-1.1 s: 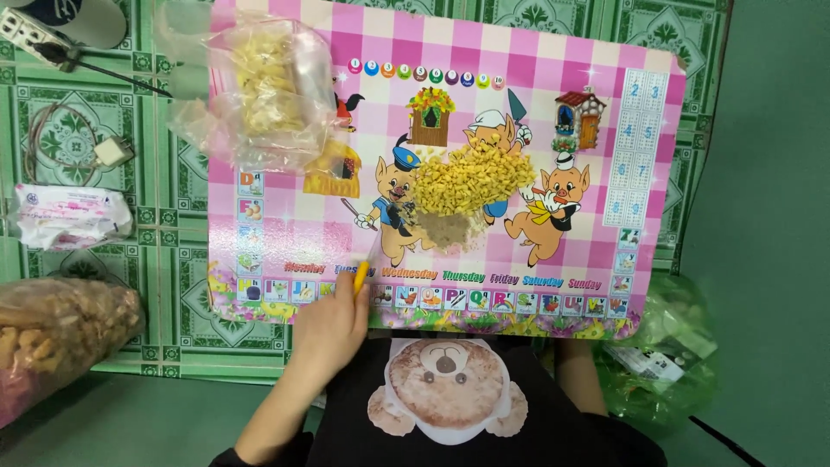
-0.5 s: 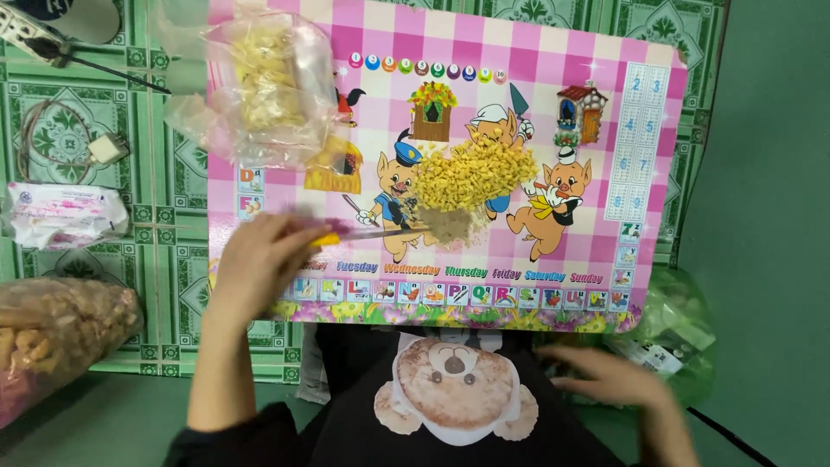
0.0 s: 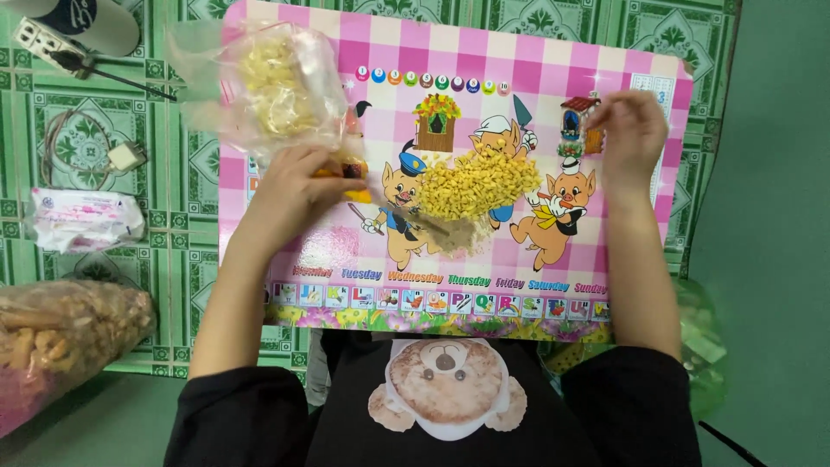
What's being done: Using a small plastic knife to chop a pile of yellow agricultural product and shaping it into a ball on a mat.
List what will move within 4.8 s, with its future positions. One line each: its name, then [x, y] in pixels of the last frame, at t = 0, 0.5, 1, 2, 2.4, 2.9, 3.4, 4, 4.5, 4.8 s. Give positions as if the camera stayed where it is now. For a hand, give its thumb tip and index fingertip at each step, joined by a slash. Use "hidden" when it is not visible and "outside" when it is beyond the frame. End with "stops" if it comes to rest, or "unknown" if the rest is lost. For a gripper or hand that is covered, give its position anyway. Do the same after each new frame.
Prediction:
small yellow-handled knife: [386, 206] [451, 233] [389, 230] [410, 195] [402, 184] [376, 200] [369, 214] [425, 220] [456, 221] [456, 221]
left hand: [347, 197]/[364, 180] [418, 220]/[436, 209] [353, 237]/[353, 231] [371, 197]/[369, 190] [363, 187]/[364, 184] [340, 208]/[337, 202] [355, 261]/[350, 236] [424, 256]/[416, 231] [442, 257]/[443, 234] [430, 263]/[442, 236]
right hand: [620, 97]/[610, 99] [652, 104]/[652, 101] [641, 104]/[641, 102] [634, 104]/[627, 101] [630, 104]/[624, 103] [628, 104]/[620, 102] [625, 105]/[616, 103] [620, 107]/[612, 105] stops

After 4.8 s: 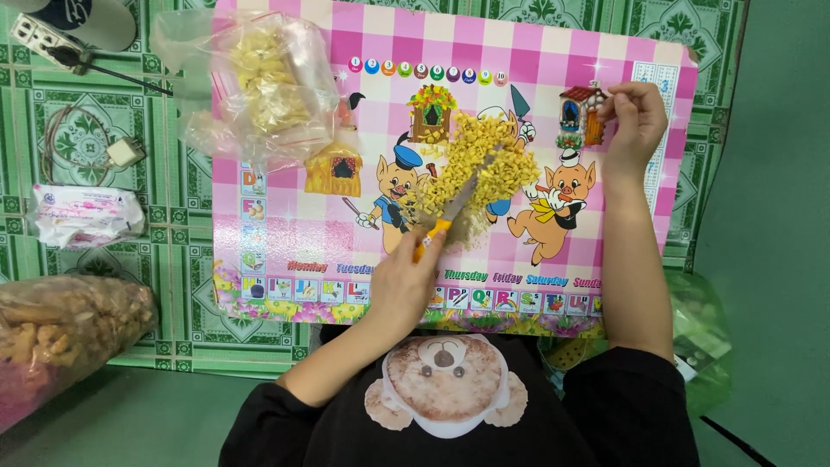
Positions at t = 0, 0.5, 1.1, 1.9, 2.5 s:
small yellow-handled knife: [451, 213] [437, 215] [441, 214] [435, 206] [423, 203]
left hand: [426, 256]/[437, 229] [393, 268]/[423, 236] [415, 252]/[425, 233] [410, 251]/[413, 227] [405, 248]/[403, 227]

